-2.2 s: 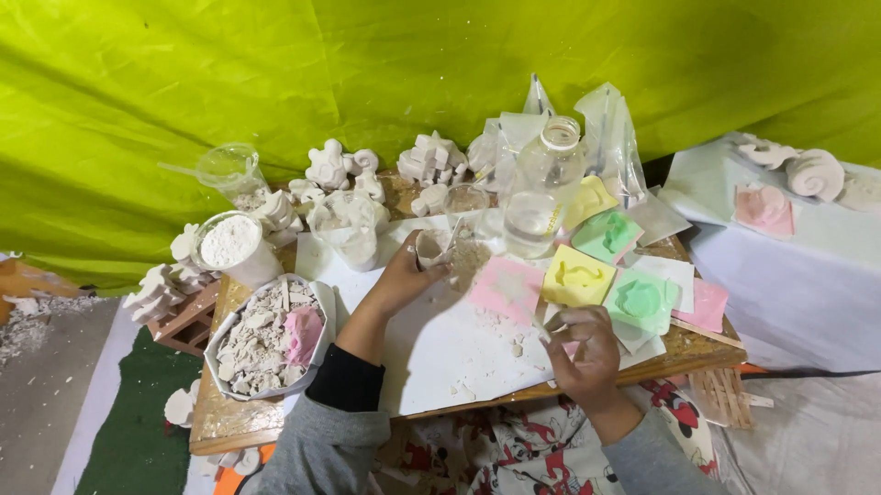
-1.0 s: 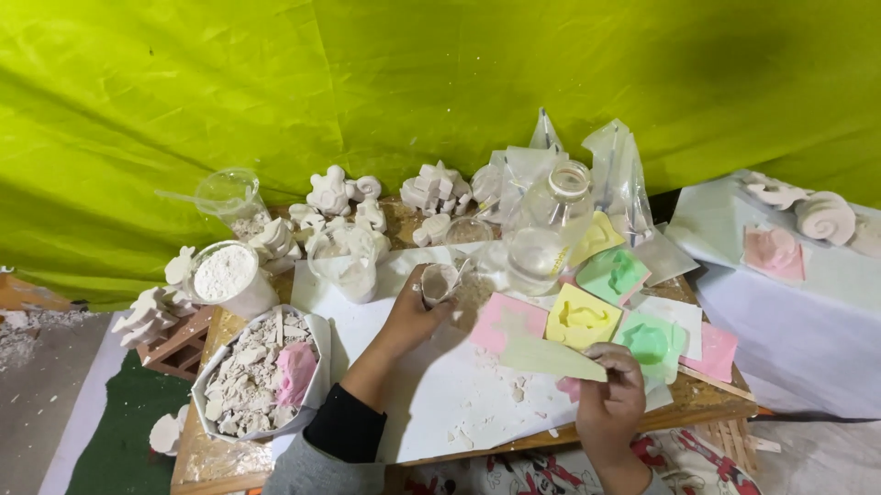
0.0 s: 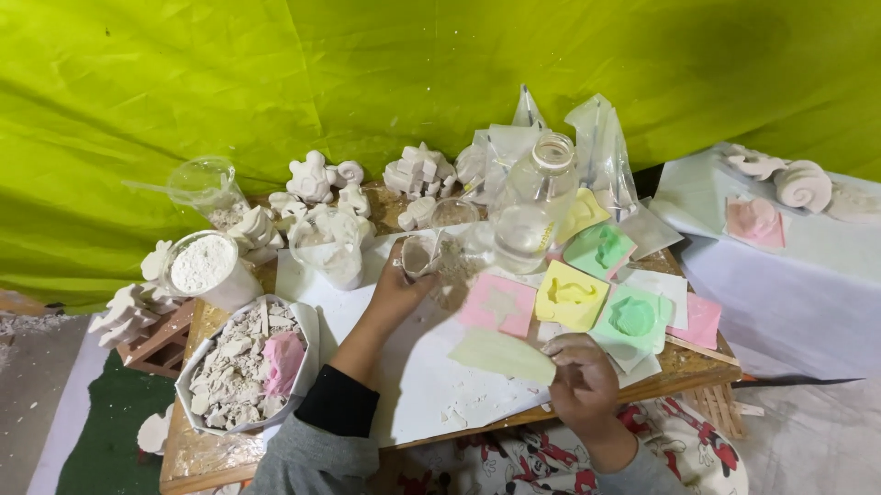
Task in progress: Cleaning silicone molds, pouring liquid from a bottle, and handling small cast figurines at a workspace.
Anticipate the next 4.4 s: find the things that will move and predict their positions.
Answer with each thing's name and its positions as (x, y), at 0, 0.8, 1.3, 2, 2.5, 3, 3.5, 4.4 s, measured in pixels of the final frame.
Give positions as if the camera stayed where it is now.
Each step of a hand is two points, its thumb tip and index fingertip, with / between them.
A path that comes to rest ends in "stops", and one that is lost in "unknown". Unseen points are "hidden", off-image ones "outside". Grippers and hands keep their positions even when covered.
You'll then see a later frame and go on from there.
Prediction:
white paper card: (502, 356) (517, 315) (532, 303) (509, 348) (505, 341) (561, 317) (510, 365) (498, 353)
right hand: (556, 364)/(554, 359) (538, 364)/(550, 364) (550, 350)/(561, 346) (553, 353)/(558, 346) (545, 364)/(549, 358) (574, 342)/(576, 340) (537, 382)/(555, 360) (546, 372)/(548, 369)

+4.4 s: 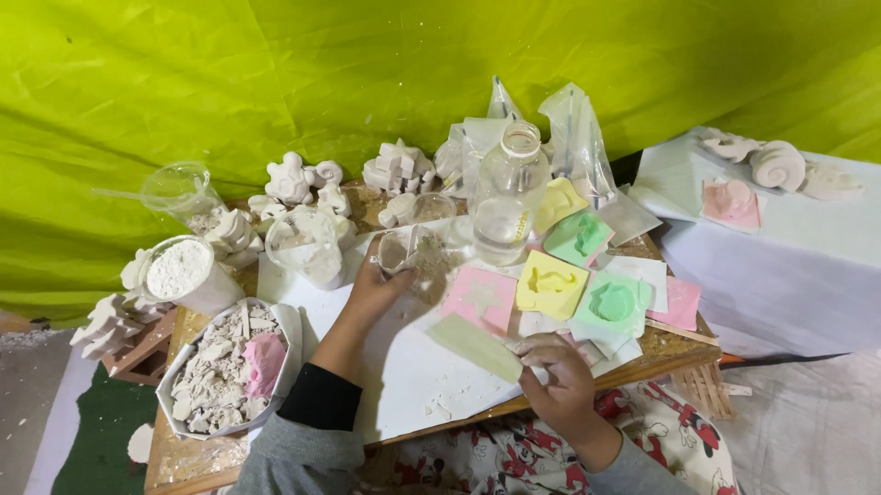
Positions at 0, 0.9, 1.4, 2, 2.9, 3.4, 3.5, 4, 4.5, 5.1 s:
white paper card: (475, 346) (540, 301) (524, 312) (523, 304) (499, 341) (507, 326) (532, 301) (519, 313) (474, 359) (479, 365)
small plaster-coated plastic cup: (395, 253) (397, 261) (394, 267) (393, 266) (389, 273) (391, 271) (391, 271) (398, 265) (404, 261) (409, 263)
left hand: (414, 270)/(406, 243) (420, 279)/(399, 242) (416, 283)/(397, 244) (415, 279)/(398, 246) (412, 285)/(393, 252) (414, 285)/(394, 250) (415, 286)/(394, 250) (419, 280)/(402, 245) (427, 278)/(409, 240) (434, 279)/(418, 244)
right hand: (522, 364)/(523, 360) (541, 346)/(554, 323) (543, 341)/(540, 337) (522, 356)/(527, 338) (528, 349)/(533, 345) (538, 348)/(538, 338) (541, 345)/(545, 330) (555, 340)/(561, 330) (512, 360)/(516, 349) (511, 362)/(518, 352)

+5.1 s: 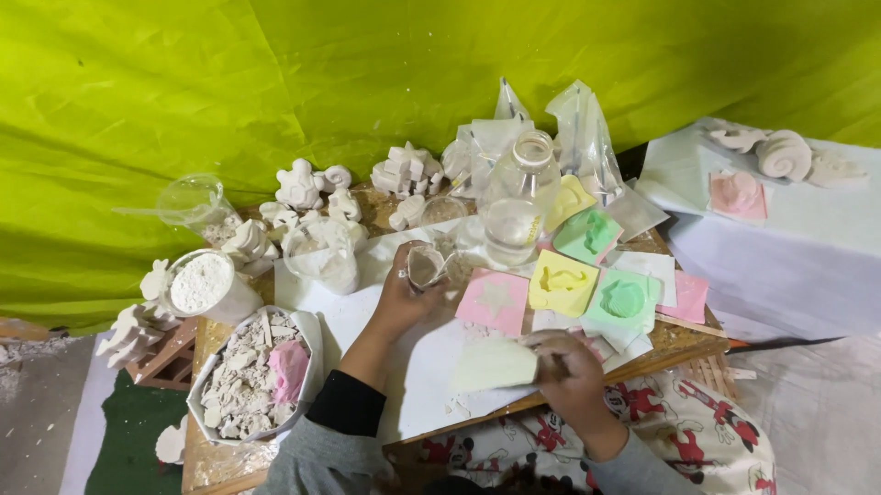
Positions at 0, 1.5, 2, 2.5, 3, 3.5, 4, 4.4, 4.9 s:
white paper card: (496, 364) (519, 351) (511, 363) (487, 366) (510, 324) (547, 334) (524, 342) (472, 358) (532, 313)
right hand: (526, 361)/(533, 351) (550, 350)/(562, 347) (541, 359)/(553, 350) (520, 374)/(534, 362) (533, 361)/(533, 360) (554, 350)/(559, 344) (559, 349)/(566, 344) (520, 386)/(529, 384) (546, 351)/(555, 353)

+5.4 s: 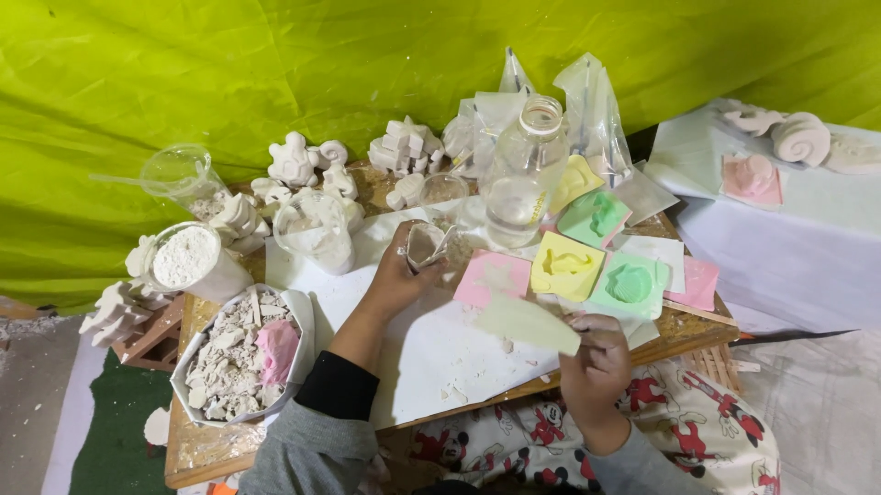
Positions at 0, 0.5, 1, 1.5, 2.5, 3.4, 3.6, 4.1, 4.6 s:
white paper card: (527, 323) (499, 342) (500, 324) (523, 295) (554, 288) (549, 284) (517, 327) (494, 342) (510, 305)
right hand: (564, 334)/(576, 334) (534, 353)/(552, 345) (534, 354)/(542, 354) (534, 343)/(548, 346) (566, 328)/(579, 335) (555, 333)/(567, 336) (554, 333)/(564, 333) (535, 336)/(549, 347) (533, 345)/(544, 347)

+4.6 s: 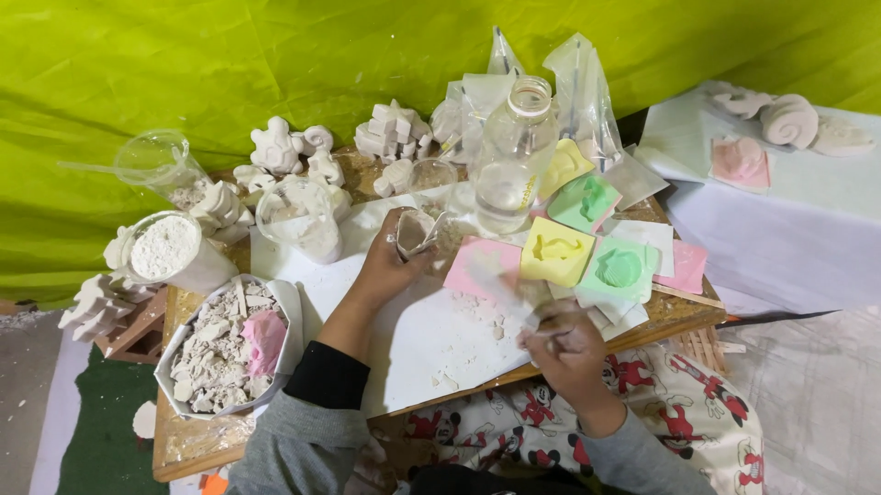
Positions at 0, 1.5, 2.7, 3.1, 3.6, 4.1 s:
white paper card: (500, 292) (487, 318) (505, 330) (538, 279) (513, 323) (514, 303)
right hand: (523, 332)/(534, 333) (519, 331)/(536, 335) (540, 323)/(555, 326) (549, 320)/(557, 315) (546, 320)/(564, 317) (532, 335)/(538, 331)

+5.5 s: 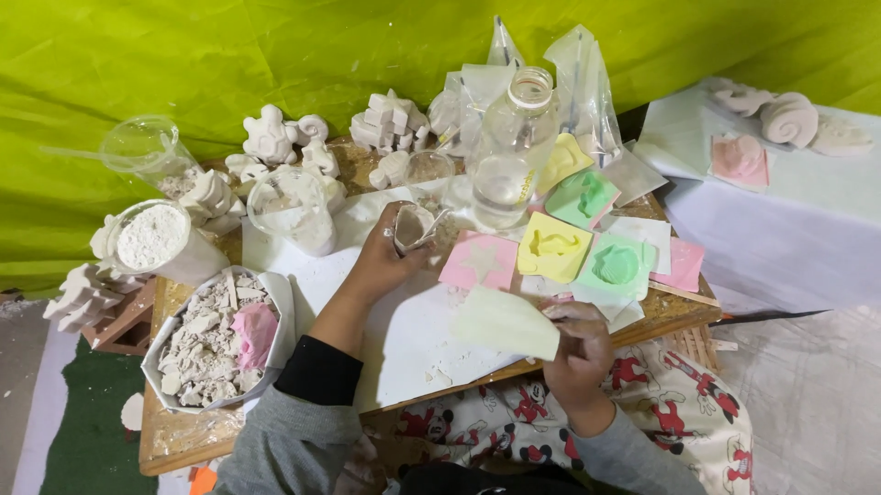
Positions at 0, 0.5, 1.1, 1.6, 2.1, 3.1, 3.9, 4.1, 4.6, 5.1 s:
white paper card: (505, 323) (478, 333) (485, 330) (532, 276) (528, 276) (524, 290) (712, 265) (669, 260) stops
right hand: (532, 333)/(558, 323) (517, 351)/(526, 353) (512, 357)/(522, 357) (540, 328)/(557, 314) (542, 320)/(554, 317) (552, 311)/(565, 308) (769, 289)/(764, 283) (719, 293)/(710, 288) (670, 261)/(673, 253) (494, 170)/(571, 101)

